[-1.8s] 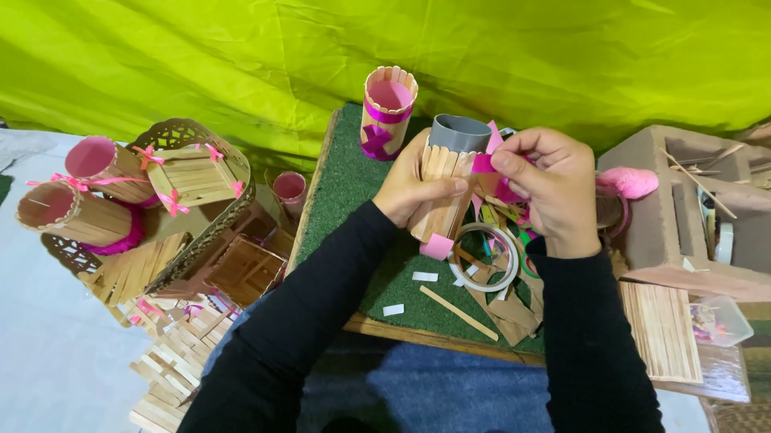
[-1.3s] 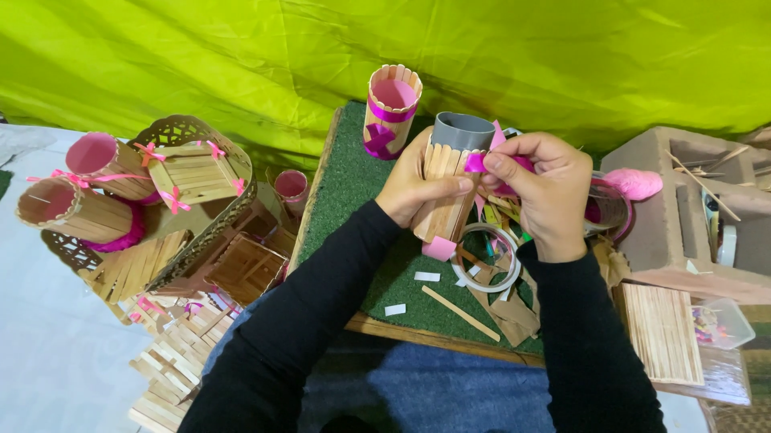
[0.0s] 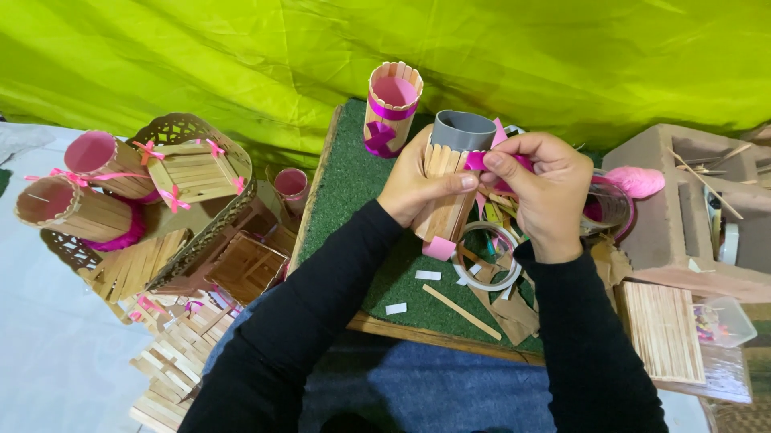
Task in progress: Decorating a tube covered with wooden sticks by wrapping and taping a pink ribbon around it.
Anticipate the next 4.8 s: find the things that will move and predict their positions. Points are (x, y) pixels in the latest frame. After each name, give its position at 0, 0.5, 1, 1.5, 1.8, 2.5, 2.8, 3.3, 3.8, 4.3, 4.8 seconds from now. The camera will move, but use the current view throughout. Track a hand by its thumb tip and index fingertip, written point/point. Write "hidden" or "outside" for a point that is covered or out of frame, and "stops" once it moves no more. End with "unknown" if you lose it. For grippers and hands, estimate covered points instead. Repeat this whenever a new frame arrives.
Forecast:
gray tube covered with wooden sticks: (451, 176) (449, 175) (448, 174) (451, 177) (450, 177) (450, 184) (449, 187) (447, 193) (458, 195) (456, 186) (455, 188)
magenta satin ribbon: (482, 161) (479, 162) (479, 163) (481, 167) (480, 166) (474, 168) (471, 171) (462, 177) (470, 176) (469, 163) (475, 156)
left hand: (483, 182)/(465, 134) (480, 175)/(460, 132) (478, 167)/(461, 133) (481, 172)/(470, 139) (475, 170)/(465, 142) (467, 171)/(466, 148) (463, 172)/(467, 149) (447, 174)/(470, 152) (447, 175)/(470, 141) (446, 155)/(464, 147) (456, 160)/(467, 130)
right hand: (485, 149)/(498, 145) (484, 150)/(497, 146) (481, 155)/(495, 145) (489, 163)/(500, 148) (488, 160)/(500, 147) (489, 159)/(501, 146) (487, 163)/(499, 150) (482, 165)/(497, 156) (494, 165)/(509, 156) (487, 163)/(500, 154) (496, 150)/(510, 141)

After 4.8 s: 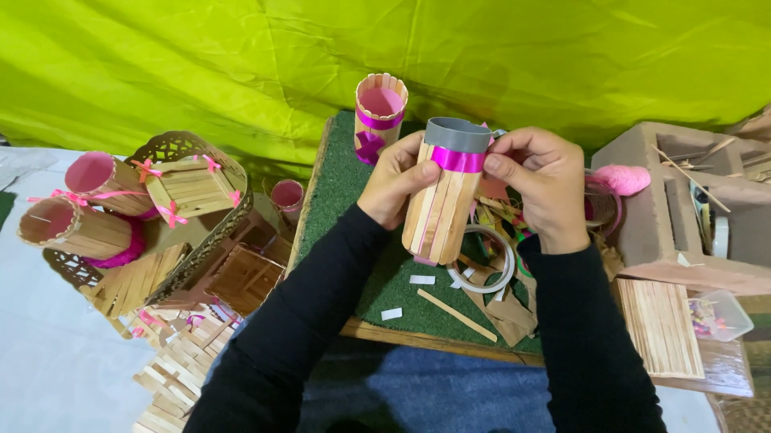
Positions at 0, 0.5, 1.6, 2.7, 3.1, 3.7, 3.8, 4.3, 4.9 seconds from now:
gray tube covered with wooden sticks: (443, 192) (448, 192) (450, 190) (444, 176) (441, 178) (442, 178) (443, 176) (442, 173) (437, 174)
magenta satin ribbon: (461, 161) (467, 152) (455, 155) (449, 145) (447, 146) (447, 149) (448, 145) (449, 143) (467, 139)
left hand: (442, 165)/(452, 136) (445, 159)/(425, 138) (448, 162)/(423, 143) (439, 156)/(411, 138) (435, 157)/(409, 137) (434, 159)/(408, 136) (436, 166)/(410, 138) (458, 166)/(443, 141) (448, 159)/(440, 141)
right hand: (481, 154)/(494, 145) (485, 150)/(498, 140) (476, 155)/(466, 153) (434, 181)/(457, 140) (434, 183)/(453, 141) (436, 181)/(454, 142) (438, 179)/(454, 141) (439, 176)/(459, 137) (486, 145)/(502, 114)

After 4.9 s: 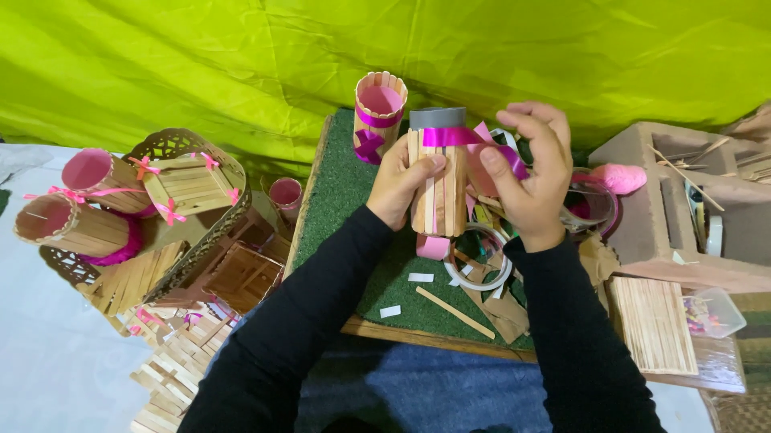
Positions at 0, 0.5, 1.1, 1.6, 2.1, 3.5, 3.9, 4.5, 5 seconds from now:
gray tube covered with wooden sticks: (437, 172) (441, 175) (450, 181) (447, 175) (428, 158) (435, 145) stops
magenta satin ribbon: (467, 137) (458, 144) (470, 158) (471, 146) (461, 119) (479, 113) (482, 114) (484, 116) (478, 112)
left hand: (449, 158)/(440, 139) (452, 163)/(442, 133) (461, 180)/(452, 134) (470, 172)/(452, 126) (438, 144)/(418, 107) (456, 146)/(430, 110) (439, 139)/(431, 101) (444, 142)/(431, 104) (462, 153)/(443, 118)
right hand: (487, 144)/(503, 113) (458, 163)/(467, 144) (467, 161)/(471, 144) (472, 156)/(485, 138) (429, 189)/(450, 186) (427, 170)/(443, 156) (428, 168)/(449, 163) (426, 164)/(442, 156) (430, 173)/(456, 158)

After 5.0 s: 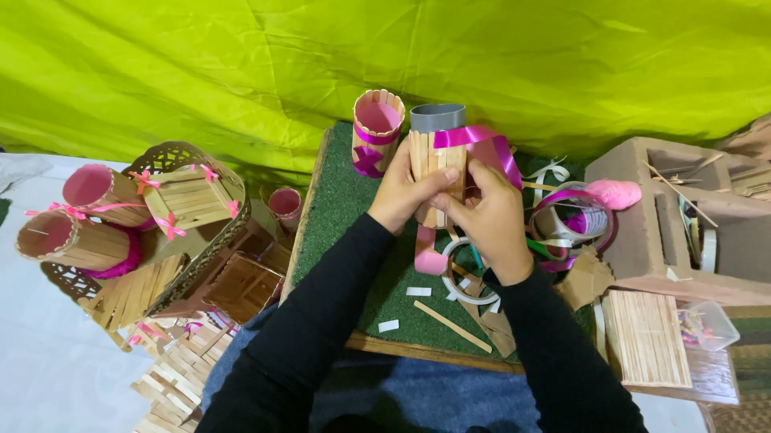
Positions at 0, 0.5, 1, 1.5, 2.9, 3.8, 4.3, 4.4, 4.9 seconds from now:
gray tube covered with wooden sticks: (437, 166) (418, 167) (414, 161) (409, 156) (417, 159) stops
magenta satin ribbon: (475, 133) (453, 128) (445, 121) (435, 118) (444, 122) (449, 123) stops
wooden craft stick: hidden hidden hidden (462, 175) (443, 174) stops
left hand: (458, 175)/(440, 137) (409, 154)/(433, 152) (408, 147)/(432, 142) (400, 144)/(422, 138) (413, 156)/(422, 130) (415, 159)/(427, 137) (423, 151)/(432, 131) stops
right hand: (427, 194)/(452, 178) (471, 185)/(466, 174) (445, 236)/(460, 231) (477, 207)/(471, 198) (445, 204)/(449, 199) (439, 207)/(443, 195) (443, 204)/(449, 178) (441, 204)/(448, 179) (441, 201)/(441, 179)

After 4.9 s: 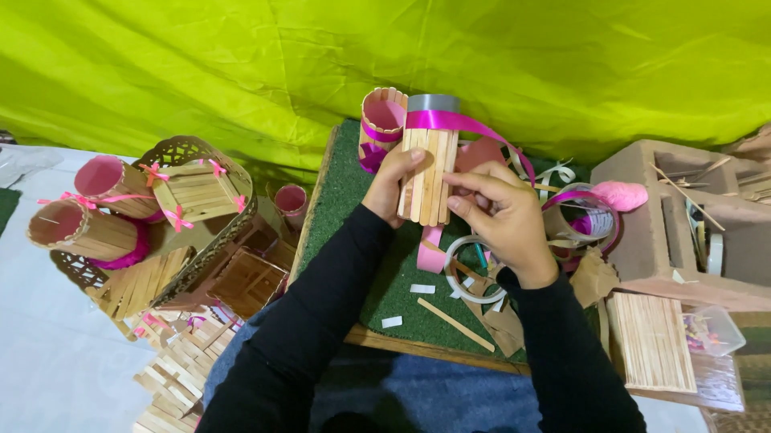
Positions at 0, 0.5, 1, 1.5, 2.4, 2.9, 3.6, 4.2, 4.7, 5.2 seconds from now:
gray tube covered with wooden sticks: (428, 160) (441, 171) (449, 180) (446, 182) (443, 191) (441, 202) (437, 211) (448, 206) (463, 193) (475, 176)
magenta satin ribbon: (460, 121) (472, 153) (472, 176) (470, 171) (467, 179) (462, 189) (454, 201) (466, 194) (479, 175) (487, 158)
left hand: (427, 152)/(437, 133) (463, 196)/(451, 152) (464, 209)/(457, 159) (460, 207)/(461, 161) (449, 214)/(467, 168) (431, 225)/(473, 189) (418, 233)/(475, 196) (431, 214)/(474, 174) (444, 189)/(475, 158) (454, 169)/(469, 151)
right hand: (447, 198)/(448, 176) (520, 163)/(515, 151) (491, 180)/(502, 174) (495, 177)/(505, 186) (499, 177)/(504, 187) (489, 181)/(497, 194) (481, 188)/(488, 196) (493, 189)/(500, 194) (502, 177)/(514, 181) (503, 162)/(515, 167)

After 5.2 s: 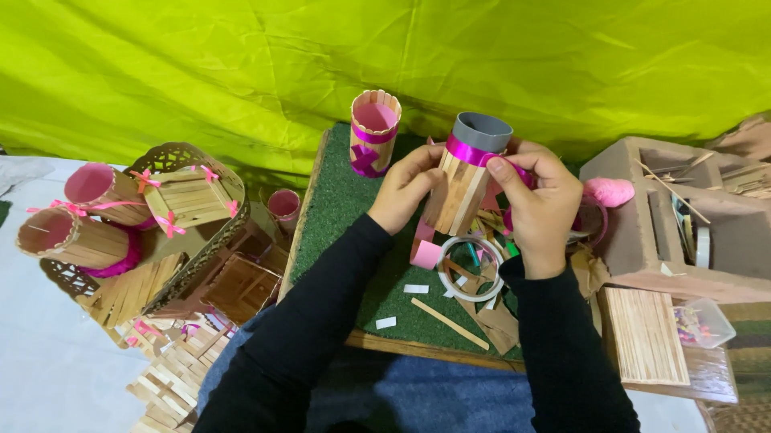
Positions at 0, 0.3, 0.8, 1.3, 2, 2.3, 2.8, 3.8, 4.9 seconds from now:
gray tube covered with wooden sticks: (464, 174) (460, 172) (449, 177) (444, 183) (445, 193) (453, 186) (448, 182) stops
magenta satin ribbon: (475, 156) (465, 162) (462, 168) (462, 176) (461, 190) (463, 187) (455, 183) (451, 180) (448, 183)
left hand: (443, 168)/(457, 151) (476, 200)/(448, 153) (456, 194)/(451, 152) (442, 201)/(449, 165) (430, 210)/(460, 170) (434, 202)/(463, 164) (455, 204)/(458, 157) (469, 207)/(452, 158) (468, 207)/(447, 157)
right hand: (490, 160)/(502, 165) (476, 162)/(489, 166) (480, 171)/(494, 171) (485, 175)/(496, 179) (485, 181)/(496, 190) (485, 178)/(494, 186) (472, 179)/(484, 186) (468, 180)/(479, 186) (464, 187)/(474, 192)

